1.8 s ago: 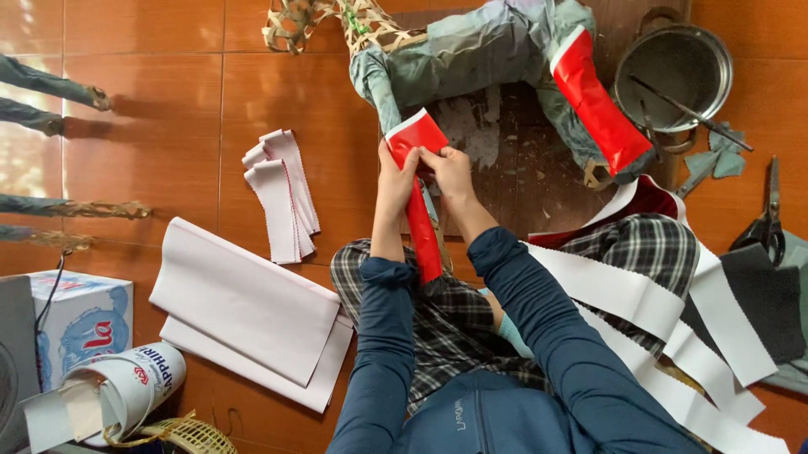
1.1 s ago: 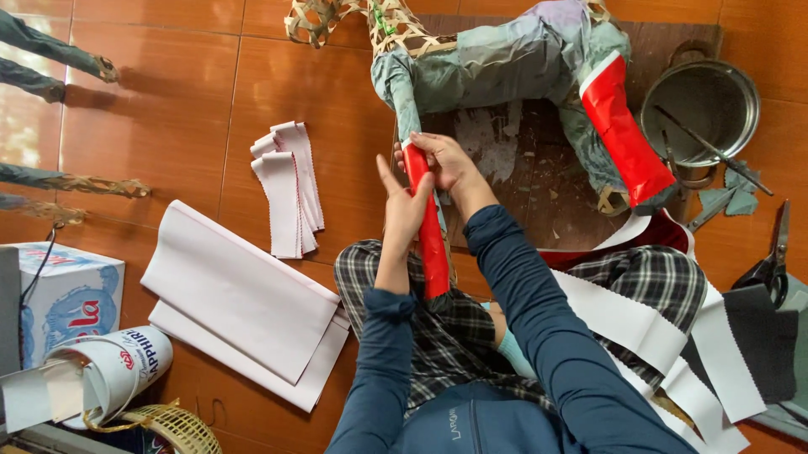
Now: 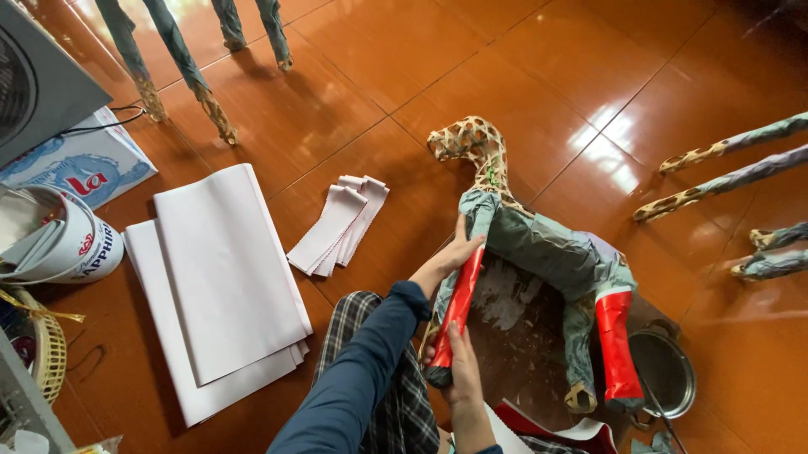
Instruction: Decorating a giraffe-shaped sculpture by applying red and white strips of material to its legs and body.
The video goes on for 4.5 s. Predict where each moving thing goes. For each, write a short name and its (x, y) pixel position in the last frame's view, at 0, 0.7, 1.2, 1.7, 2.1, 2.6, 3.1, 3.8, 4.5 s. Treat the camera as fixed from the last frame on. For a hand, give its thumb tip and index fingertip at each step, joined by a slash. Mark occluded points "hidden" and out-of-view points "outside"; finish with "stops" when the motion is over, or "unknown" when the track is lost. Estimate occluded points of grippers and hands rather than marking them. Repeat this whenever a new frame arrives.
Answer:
paper-covered woven giraffe sculpture: (530, 246) (590, 199) (493, 195) (492, 193) (478, 193) (493, 193) (477, 198) stops
red paper strip with white edge: (470, 275) (594, 276) (471, 278) (462, 267) (449, 268) (463, 273) (465, 285) (465, 285) hidden
black paper square: outside outside outside outside outside outside (523, 407) (448, 345) (525, 356)
black paper square: hidden hidden hidden hidden hidden hidden (635, 445) (570, 362) (584, 328)
left hand: (481, 238)/(459, 215) (432, 304)/(453, 289) (468, 299)/(470, 266) (435, 298)/(437, 298) (432, 312)/(437, 312) (442, 327)/(447, 324) (463, 408)/(478, 368) (417, 327)/(408, 322) (458, 340)/(451, 301)
right hand: (454, 324)/(445, 320) (614, 403)/(541, 377) (550, 453)/(556, 449) outside outside outside (478, 378)/(484, 366) (505, 371)/(520, 378) (509, 384)/(517, 377)

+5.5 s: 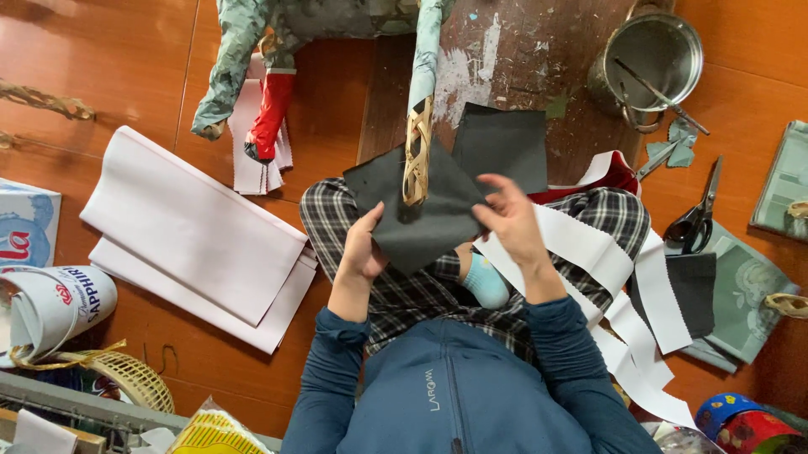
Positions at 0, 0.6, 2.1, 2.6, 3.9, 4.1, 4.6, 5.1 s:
paper-covered woven giraffe sculpture: (335, 15) (335, 15) (347, 24) (358, 34) outside outside outside (373, 12)
long red strip with white backing: (581, 246) (581, 246) (581, 246) (581, 246) (591, 138) (621, 119) (650, 190) (544, 215)
black paper square: (417, 212) (405, 189) (440, 211) (434, 200) (416, 216) (416, 213) (412, 219) (419, 218)
thin glue brush: (653, 100) (653, 100) (653, 100) (653, 100) (653, 100) (653, 106) (651, 115) (651, 131)
left hand: (378, 201)/(391, 201) (409, 211)/(398, 192) (449, 190)/(416, 152) (434, 186)/(413, 159) (427, 174)/(419, 175) (427, 173)/(430, 177) (431, 179)/(421, 174) (434, 182)/(427, 178)
right hand: (469, 211)/(480, 172) (438, 177)/(439, 183) (436, 230)/(439, 223) (431, 209)/(442, 182) (600, 105)/(601, 97) (659, 44)/(663, 41) (604, 76)/(609, 70) (459, 219)/(443, 189)

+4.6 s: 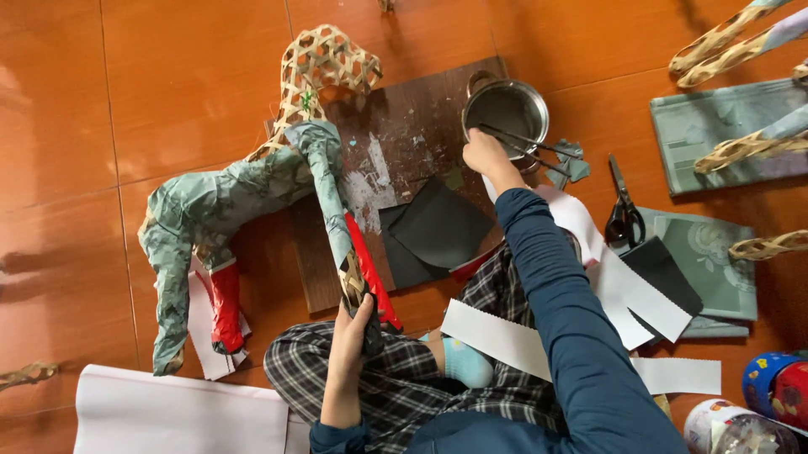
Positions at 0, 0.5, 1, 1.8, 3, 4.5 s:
paper-covered woven giraffe sculpture: (240, 195) (262, 202) (244, 217) (240, 243) (249, 244) (258, 232)
long red strip with white backing: (555, 208) (469, 291) (425, 290) (407, 315) (399, 304) (305, 314)
black paper square: (371, 334) (379, 329) (377, 334) (374, 344) (376, 345) (388, 346)
thin glue brush: (524, 151) (531, 167) stops
left hand: (369, 294)/(363, 291) (375, 293)/(371, 289) (303, 307)/(321, 295) (342, 327)/(341, 329) (356, 323)/(348, 307) (307, 321)/(248, 332)
right hand: (469, 145)/(471, 138) (397, 324)/(372, 307) (374, 323)/(348, 309) (397, 316)/(399, 312) (391, 300)/(394, 302) (357, 307)/(361, 296)

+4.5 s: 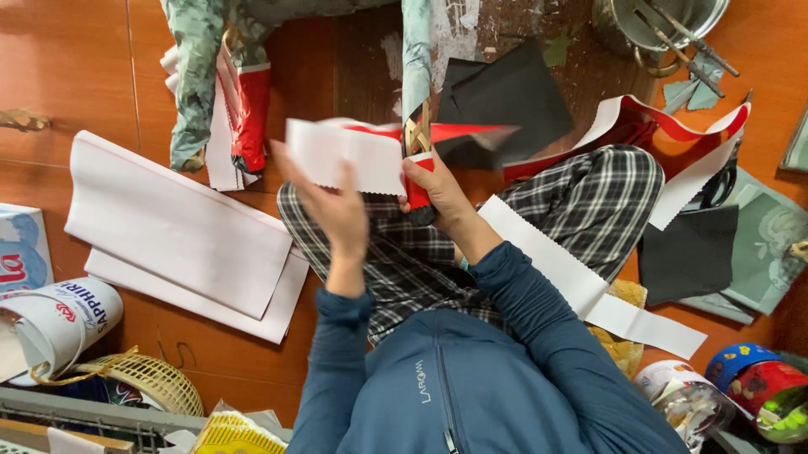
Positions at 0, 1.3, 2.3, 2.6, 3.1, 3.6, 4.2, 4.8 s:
paper-covered woven giraffe sculpture: (316, 6) outside outside outside outside outside outside outside
long red strip with white backing: (360, 151) (472, 133) (475, 77) (477, 103) (458, 106) (410, 141) (439, 96) (405, 119)
black paper square: (423, 216) hidden hidden (408, 219) (412, 232) (416, 246) (396, 246) (404, 249)
left hand: (345, 158)/(275, 146) (429, 173)/(400, 144) (497, 128)/(487, 45) (435, 134)/(397, 93) (433, 149)/(396, 110) (376, 86)/(316, 45) (428, 122)/(384, 80) (440, 121)/(372, 64)
right hand: (404, 161)/(410, 150) (412, 147)/(402, 139) (418, 150)/(439, 139) (444, 119)/(451, 143) (432, 138)/(426, 120) (413, 93)/(397, 118) (429, 108)/(440, 137) (405, 46)/(384, 58)

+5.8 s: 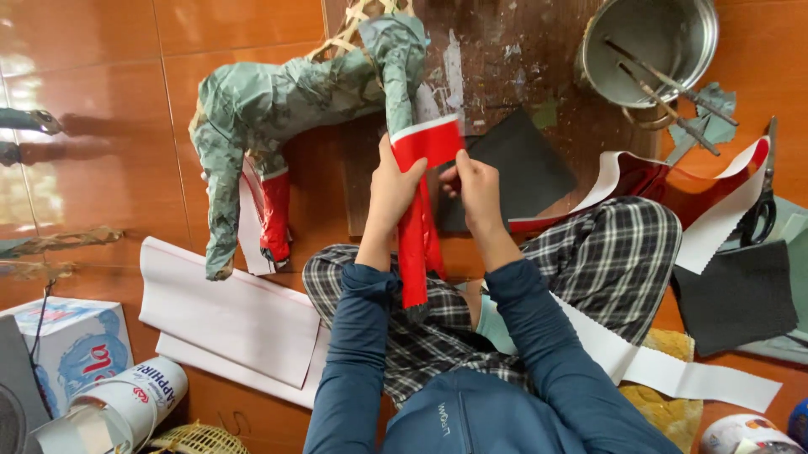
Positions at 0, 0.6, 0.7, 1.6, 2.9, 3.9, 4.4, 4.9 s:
paper-covered woven giraffe sculpture: (306, 95) (299, 91) (302, 96) (299, 102) (304, 93) (302, 74) (320, 64) (344, 63)
long red strip with white backing: (414, 177) (403, 198) (407, 196) (414, 205) (421, 193) (413, 172) (426, 148) (461, 150)
black paper square: (417, 313) (412, 319) (417, 321) (420, 321) (423, 311) (422, 286) (433, 246) (470, 243)
black paper square: (520, 164) (520, 164) (520, 164) (520, 164) (520, 164) (520, 164) (527, 166) (495, 332)
thin glue brush: (669, 108) (669, 108) (669, 108) (563, 101) (719, 71) stops
left hand: (427, 158)/(389, 130) (381, 132)/(331, 93) (387, 134)/(341, 96) (383, 142)/(379, 112) (367, 126)/(404, 103) (191, 241)/(174, 230) (211, 220)/(232, 208) (232, 205)/(254, 196)
right hand: (461, 150)/(447, 178) (400, 127)/(399, 111) (410, 133)/(421, 112) (595, 160)/(584, 142) (410, 125)/(424, 132) (551, 151)/(579, 129) (565, 139)/(572, 131) (503, 248)/(481, 226)

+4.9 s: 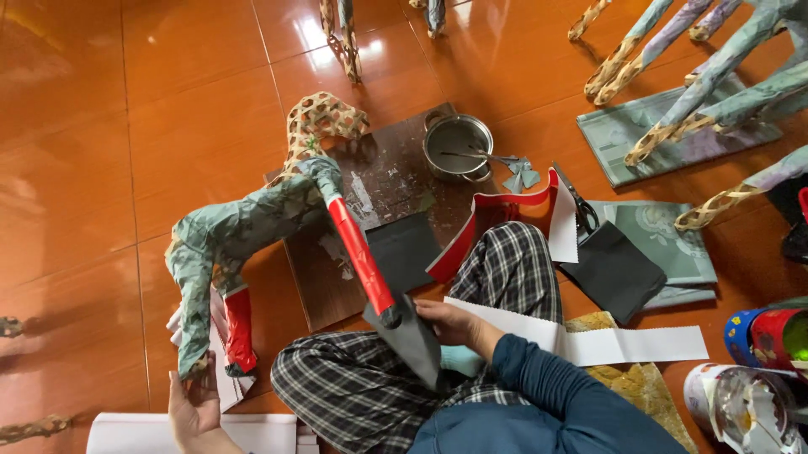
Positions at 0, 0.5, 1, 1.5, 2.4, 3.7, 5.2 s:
paper-covered woven giraffe sculpture: (259, 217) (289, 192) (307, 197) (307, 197) (307, 197) (299, 219) (318, 214)
red paper strip with white edge: hidden hidden (414, 191) (414, 191) (414, 191) (403, 204) (418, 201)
long red strip with white backing: (360, 255) (408, 166) (426, 166) (426, 166) (426, 166) (418, 182) (449, 180)
black paper square: (390, 317) (464, 191) (486, 187) (486, 187) (486, 187) (477, 198) (499, 194)
black paper square: (410, 338) (432, 239) (415, 291) (407, 303) (371, 309) (350, 324) (337, 310)
left hand: (169, 369)/(191, 358) (289, 314)/(287, 309) (344, 326)/(367, 306) (396, 313)/(382, 301) (388, 329)/(368, 323) (361, 328)/(363, 324) (384, 323)/(366, 315)
right hand: (415, 310)/(396, 305) (476, 217)/(463, 217) (412, 296)/(416, 289) (429, 300)/(425, 285) (427, 303)/(425, 297) (354, 311)/(358, 298) (366, 306)/(367, 307)

